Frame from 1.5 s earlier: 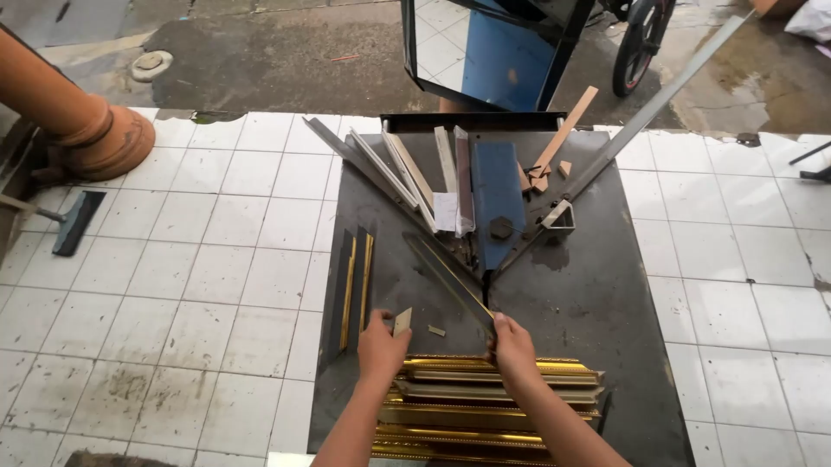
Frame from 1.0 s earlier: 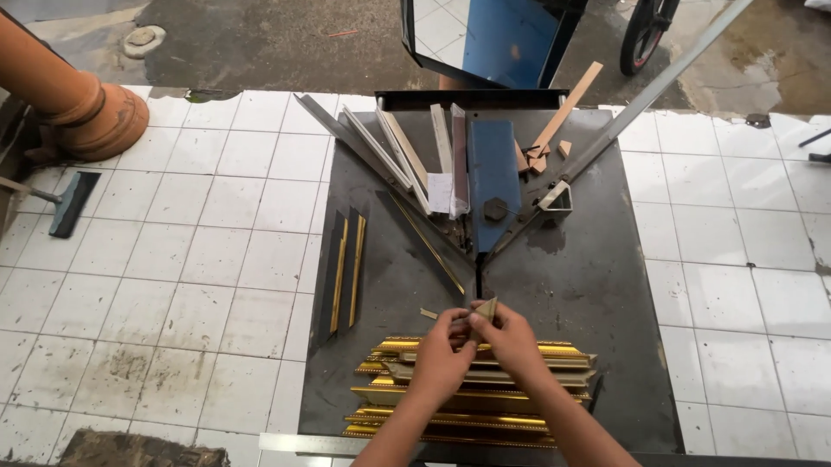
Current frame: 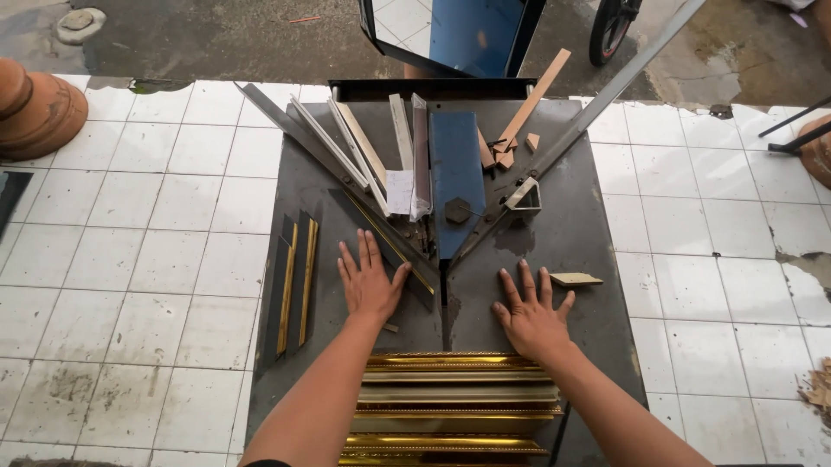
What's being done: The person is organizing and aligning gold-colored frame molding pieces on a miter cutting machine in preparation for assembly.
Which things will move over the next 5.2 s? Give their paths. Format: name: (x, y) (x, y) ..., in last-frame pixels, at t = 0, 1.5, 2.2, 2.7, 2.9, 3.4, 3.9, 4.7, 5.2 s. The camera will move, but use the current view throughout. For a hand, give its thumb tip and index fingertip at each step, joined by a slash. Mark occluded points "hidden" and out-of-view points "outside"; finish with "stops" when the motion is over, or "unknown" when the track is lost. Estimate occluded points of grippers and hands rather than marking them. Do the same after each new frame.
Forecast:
black and gold molding strip: (383, 244) (387, 216) (389, 276) (415, 311) (465, 294) (451, 285) (453, 272) (457, 271) (464, 228)
left hand: (409, 265)/(370, 233) (410, 237)/(377, 205) (393, 299)/(390, 273) (419, 312)/(412, 307) (414, 325)/(403, 310) (375, 290)/(365, 260) (376, 288)/(366, 258) (377, 289)/(366, 259) (380, 248)/(370, 221)
right hand: (498, 302)/(504, 273) (488, 267)/(497, 240) (495, 308)/(497, 292) (481, 317)/(479, 302) (534, 269)/(526, 272) (459, 303)/(474, 271) (456, 289)/(477, 256) (464, 278)/(490, 243) (465, 239)/(489, 205)

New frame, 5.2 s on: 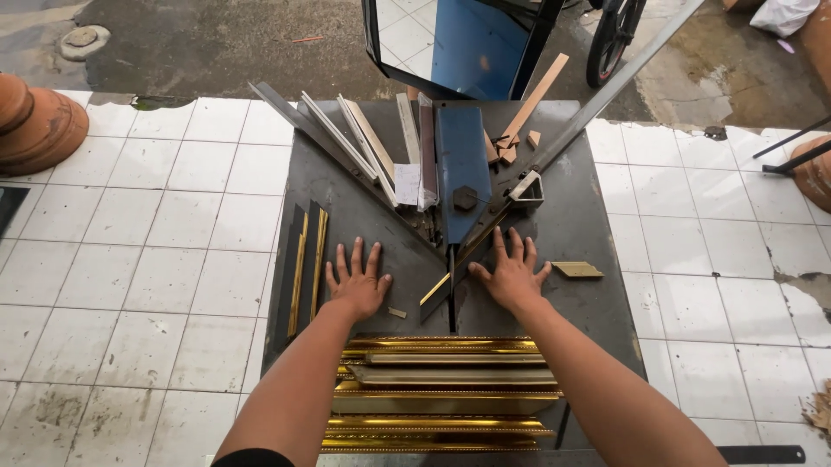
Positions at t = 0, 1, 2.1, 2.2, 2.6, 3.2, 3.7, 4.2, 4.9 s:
black and gold molding strip: (473, 254) (495, 328) (317, 299) stops
small black and gold molding offcut: hidden (386, 346) (197, 395) (199, 395) (265, 391) (327, 401) (320, 398) (359, 385) hidden
pile of gold molding strips: (444, 394) (444, 394) (444, 394) (444, 394) (444, 394) (444, 394) (444, 394) (444, 394) (446, 434)
left hand: (387, 274)/(377, 245) (384, 365)/(373, 353) (195, 414)/(190, 410) (193, 409)/(195, 403) (254, 424)/(265, 405) (253, 411)/(253, 395) (251, 402)/(254, 386) (255, 420)/(251, 460) (405, 420)/(407, 412)
right hand: (473, 264)/(497, 230) (521, 326)/(515, 317) (288, 338)/(306, 328) (287, 338)/(304, 330) (254, 399)/(260, 402) (309, 417)/(312, 407) (304, 412)/(305, 403) (341, 392)/(350, 381) (526, 435)/(518, 408)

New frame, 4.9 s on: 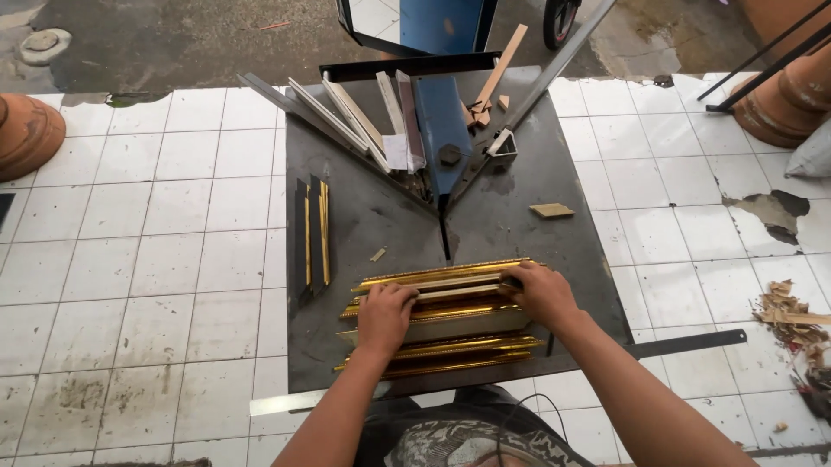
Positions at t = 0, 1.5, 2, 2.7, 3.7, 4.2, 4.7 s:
small beige-backed molding offcut: (551, 210) (551, 210) (551, 210) (551, 210) (551, 210) (532, 213) (428, 249)
small black and gold molding offcut: hidden hidden hidden hidden (483, 263) (536, 221) (428, 248)
black and gold molding strip: hidden (466, 325) (463, 322) (448, 325) (442, 325) (444, 264) (365, 270)
black and gold molding strip: hidden hidden (463, 332) (453, 334) (452, 333) (449, 268) (371, 271)
long beige-backed gold molding strip: (448, 328) (447, 298) (437, 288) stops
left hand: (414, 300)/(414, 296) (425, 342)/(423, 323) (425, 339)/(423, 318) (428, 373)/(416, 338) (412, 353)/(411, 328) (445, 292)/(438, 299) (377, 273)/(379, 285)
right hand: (511, 295)/(503, 279) (537, 335)/(517, 304) (516, 325)/(508, 303) (478, 265)/(466, 245) (471, 272)/(474, 259) (555, 223)/(531, 195) (426, 253)/(429, 248)

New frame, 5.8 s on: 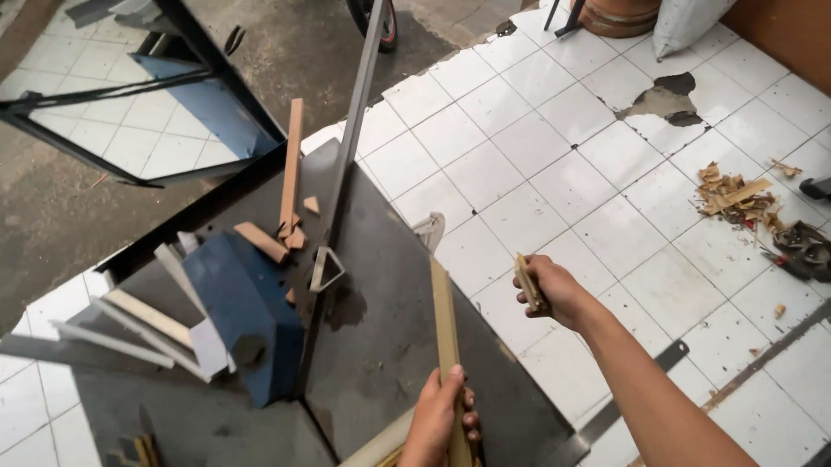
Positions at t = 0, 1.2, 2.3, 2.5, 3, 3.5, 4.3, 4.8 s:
black and gold molding strip: (448, 350) (408, 273) outside outside outside outside (232, 410) (241, 407)
left hand: (457, 363)/(460, 380) (415, 284)/(404, 292) outside outside outside outside/(267, 462) (259, 416)/(207, 412) (263, 415)/(216, 404)
right hand: (530, 268)/(515, 271) (422, 238)/(414, 234) outside outside outside (336, 451)/(354, 430) (370, 384)/(378, 333) (375, 379)/(382, 328)

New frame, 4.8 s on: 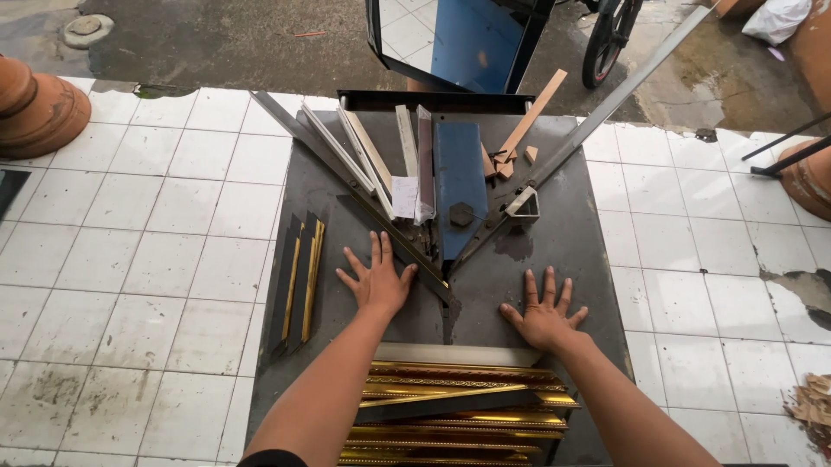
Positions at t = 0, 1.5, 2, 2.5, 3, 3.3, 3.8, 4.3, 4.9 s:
black and gold molding strip: (399, 250) (392, 284) (472, 286) (472, 286) (464, 282) (462, 283) (455, 279) (458, 274) (461, 273)
left hand: (410, 267)/(383, 234) (396, 298)/(397, 273) (428, 321)/(425, 302) (425, 315)/(422, 312) (429, 332)/(426, 320) (383, 298)/(373, 265) (386, 293)/(367, 260) stops
right hand: (504, 304)/(529, 274) (506, 298)/(513, 287) (529, 265)/(538, 259) (490, 298)/(499, 277) (473, 294)/(482, 270) (469, 296)/(483, 265) (468, 284)/(489, 251) (474, 277)/(494, 246) (480, 275)/(487, 248)

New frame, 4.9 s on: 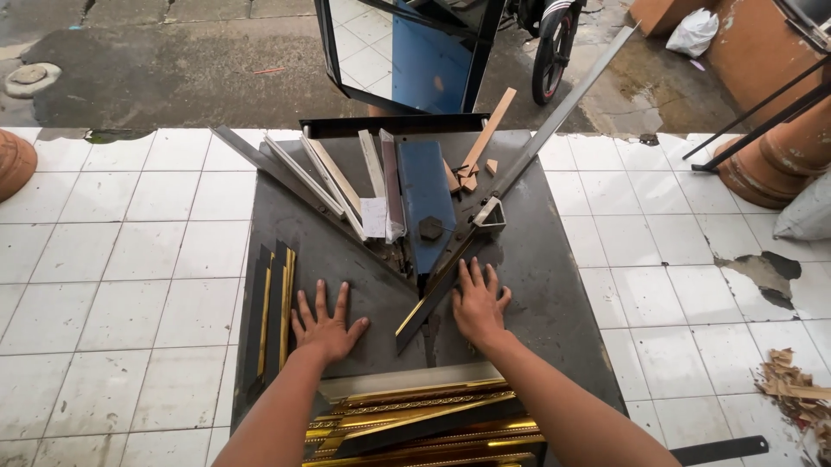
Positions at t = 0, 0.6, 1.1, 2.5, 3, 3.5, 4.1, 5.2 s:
black and gold molding strip: (438, 289) (437, 291) (437, 259) (410, 312) (290, 301) (282, 295) stops
small black and gold molding offcut: hidden hidden hidden (286, 371) (237, 460) (272, 431) (617, 357) hidden
left hand: (366, 317)/(344, 286) (365, 320)/(343, 288) (366, 286)/(344, 258) (298, 378)/(285, 388) (251, 464)/outside (272, 433)/(270, 434) (525, 360)/(517, 408) unknown
right hand: (457, 289)/(461, 262) (470, 296)/(457, 265) (464, 264)/(453, 235) (422, 337)/(429, 323) (271, 326)/(282, 320) (280, 364)/(280, 377) (620, 363)/(610, 348) (537, 239)/(522, 241)

